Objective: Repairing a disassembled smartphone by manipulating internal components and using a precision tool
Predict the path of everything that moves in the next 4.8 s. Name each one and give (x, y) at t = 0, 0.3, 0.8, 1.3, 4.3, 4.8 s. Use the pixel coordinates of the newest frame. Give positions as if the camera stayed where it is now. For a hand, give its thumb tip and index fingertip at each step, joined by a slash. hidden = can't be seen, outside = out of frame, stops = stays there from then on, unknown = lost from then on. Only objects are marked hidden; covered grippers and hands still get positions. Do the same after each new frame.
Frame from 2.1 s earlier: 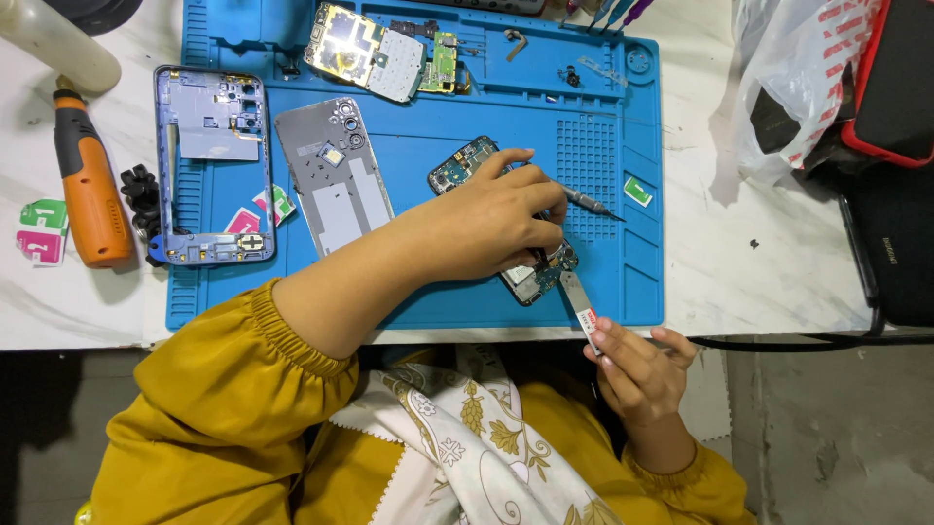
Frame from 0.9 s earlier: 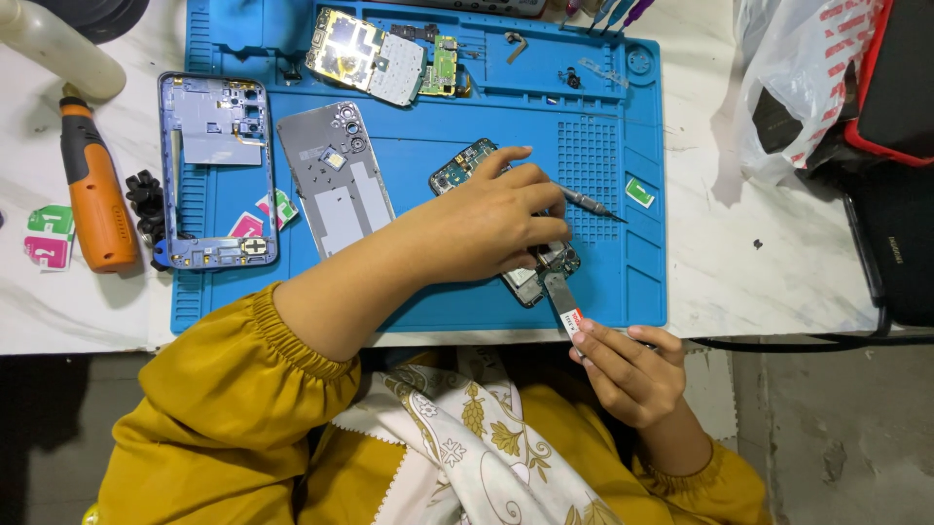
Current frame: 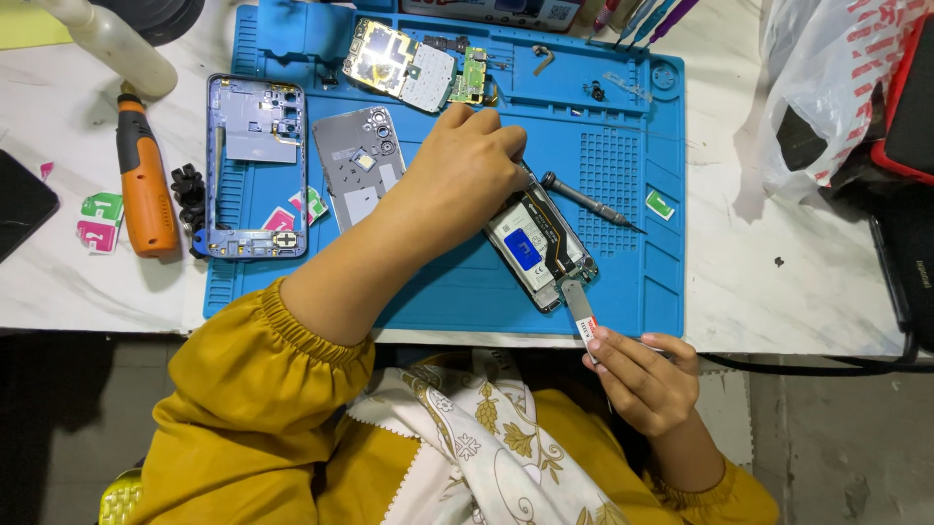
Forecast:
opened smartphone with battery and circuit boards: (525, 232) (526, 232) (524, 232) (525, 230) (516, 197) (514, 193)
left hand: (514, 195)/(514, 187) (515, 200)/(517, 187) (518, 196)/(509, 192) (504, 195)/(506, 199) (516, 157)/(516, 175) (507, 150)/(516, 170)

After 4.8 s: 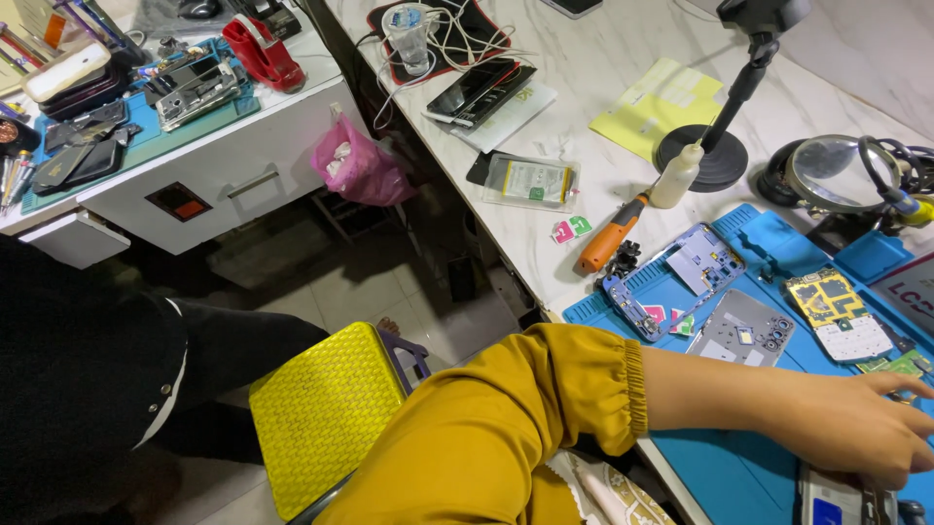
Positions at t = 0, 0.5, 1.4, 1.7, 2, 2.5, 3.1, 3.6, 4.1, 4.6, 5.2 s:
opened smartphone with battery and circuit boards: (846, 496) (847, 503) outside outside (852, 524) outside outside outside (862, 519) stops
left hand: (877, 461)/(870, 482) (868, 471)/(858, 484) (887, 476)/(906, 484) (877, 473)/(898, 484) (874, 490)/(893, 496) (870, 490)/(896, 498) (866, 488)/(893, 495) outside outside outside outside

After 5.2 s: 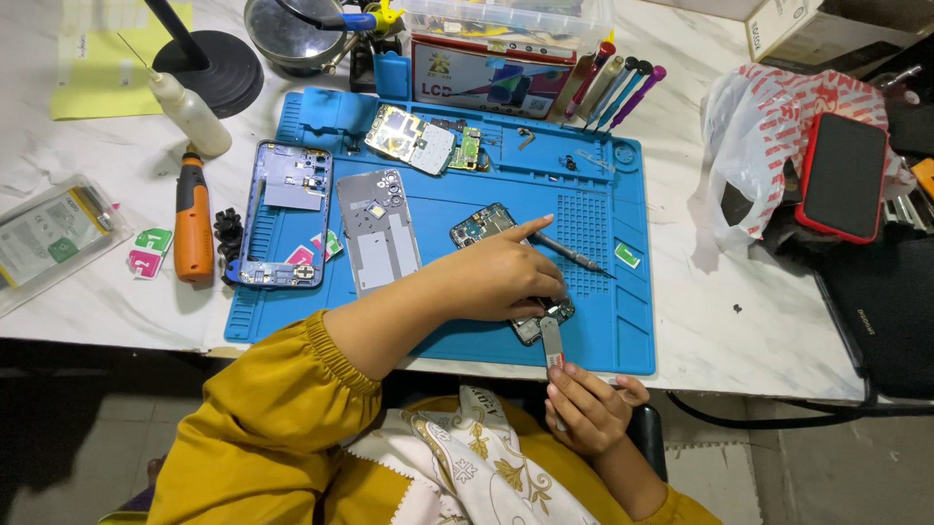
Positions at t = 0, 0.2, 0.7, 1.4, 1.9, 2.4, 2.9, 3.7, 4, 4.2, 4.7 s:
flat metal pry tool with red and white label: (555, 362) (555, 362) (554, 362) (550, 354) (565, 364) (557, 351) (587, 351) (595, 284) (588, 286) (589, 286) (601, 251)
left hand: (544, 313)/(562, 302) (545, 313)/(548, 306) (542, 309)/(549, 304) (543, 306)/(547, 303) (539, 311)/(549, 299) (530, 305)/(547, 282) (541, 252)/(540, 257) (535, 236)/(532, 232) (533, 234)/(533, 228) (531, 233)/(532, 228) (535, 274)/(543, 234)
right hand: (555, 403)/(546, 393) (556, 396)/(545, 392) (555, 397)/(544, 392) (561, 393)/(546, 385) (579, 391)/(560, 397) (570, 374)/(554, 383) (587, 356)/(592, 353) (599, 277)/(614, 276) (587, 281)/(597, 281) (583, 280)/(588, 280) (606, 240)/(614, 230)

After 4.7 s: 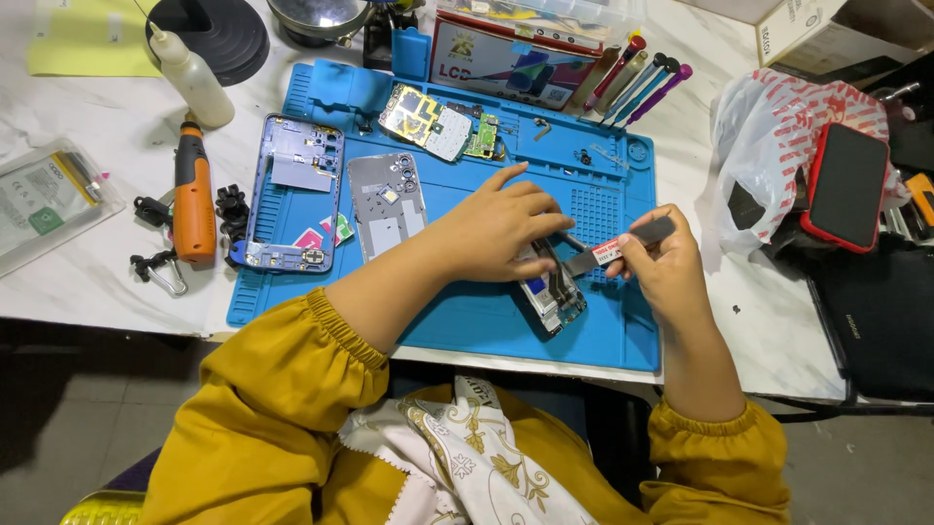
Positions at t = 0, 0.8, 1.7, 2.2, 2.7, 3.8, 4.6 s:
flat metal pry tool with red and white label: (616, 248) (610, 243) (610, 263) (615, 252) (614, 250) (604, 272) (620, 250)
left hand: (552, 268)/(562, 228) (516, 322)/(551, 247) stops
right hand: (622, 238)/(631, 228) (585, 251)/(594, 237) (574, 267)/(584, 260) (581, 260)/(590, 254) (581, 259)/(590, 253) (573, 269)/(580, 270) (584, 256)/(589, 253)

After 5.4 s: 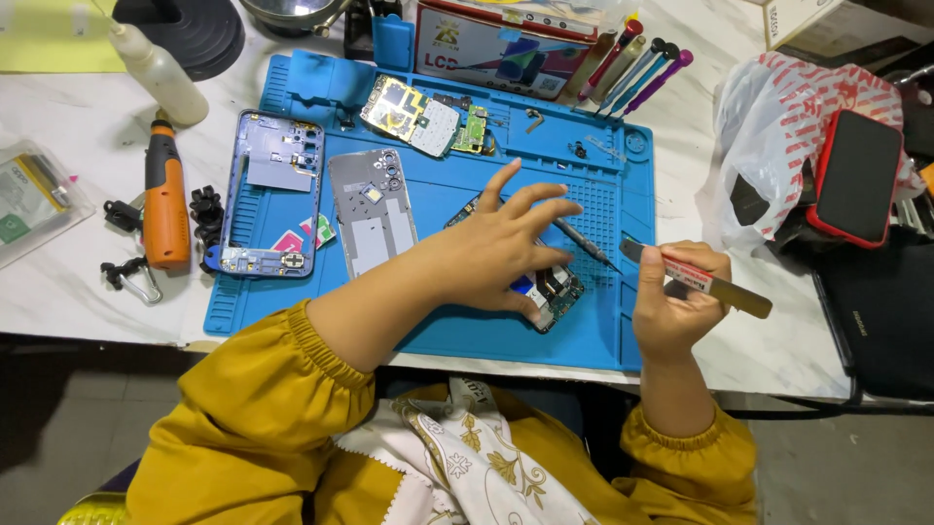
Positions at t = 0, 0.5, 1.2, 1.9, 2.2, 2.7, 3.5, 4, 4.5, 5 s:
flat metal pry tool with red and white label: (693, 279) (687, 279) (690, 276) (616, 256) (612, 254) (604, 258) (616, 254) (587, 307) (557, 325) (513, 331)
left hand: (539, 327)/(556, 261) (554, 313)/(563, 287) (544, 273)/(564, 275) (543, 270)/(553, 267) (522, 227)/(535, 226) (495, 211)/(503, 221) (533, 252)/(537, 237) (524, 232)/(530, 222) (524, 240)/(530, 227) (522, 250)/(532, 228)
right hand: (652, 245)/(673, 257) (642, 251)/(663, 261) (648, 243)/(666, 254) (584, 270)/(603, 249) (580, 274)/(610, 226) (574, 283)/(602, 222) (589, 273)/(617, 230) (545, 305)/(562, 295) (528, 304)/(530, 305) (520, 307)/(513, 313)

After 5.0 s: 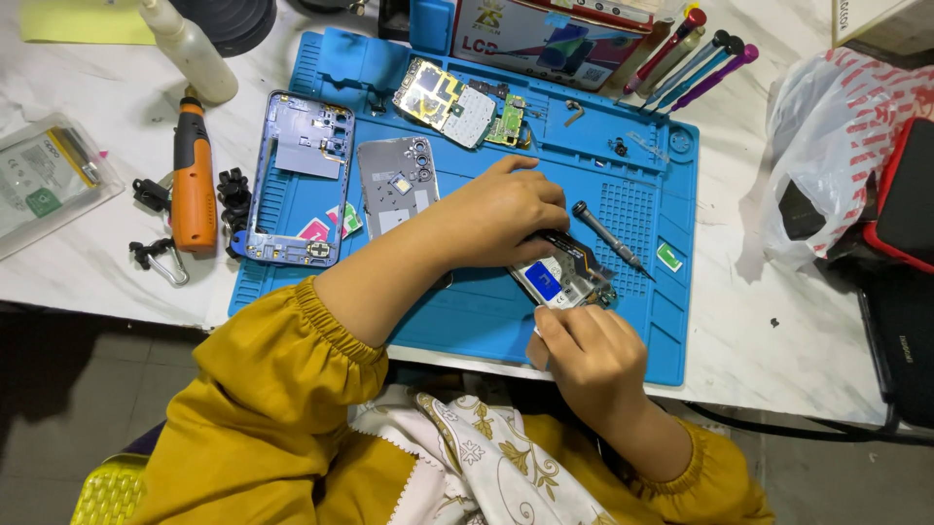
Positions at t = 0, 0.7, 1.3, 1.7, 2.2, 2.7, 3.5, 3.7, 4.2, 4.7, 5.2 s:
flat metal pry tool with red and white label: (537, 338) (554, 349) (641, 337) (646, 313) (649, 308) (650, 309) (649, 309) (646, 312) (644, 324) (653, 320) (652, 335)
left hand: (551, 252)/(563, 229) (548, 280)/(567, 236) (577, 268)/(573, 244) (561, 431)/(588, 431) outside outside (613, 374)/(605, 351) (603, 348)/(595, 318) (575, 319)/(589, 319) (549, 321)/(573, 327) (577, 326)/(590, 289)
right hand: (546, 314)/(539, 320) (538, 362)/(540, 370) (621, 325)/(609, 299) (621, 302)/(602, 295) (620, 297)/(601, 293) (623, 299)/(599, 294) (616, 301)/(597, 293) (612, 306)/(598, 297) (611, 313)/(592, 304) (623, 310)/(604, 301) (609, 308)/(617, 300)

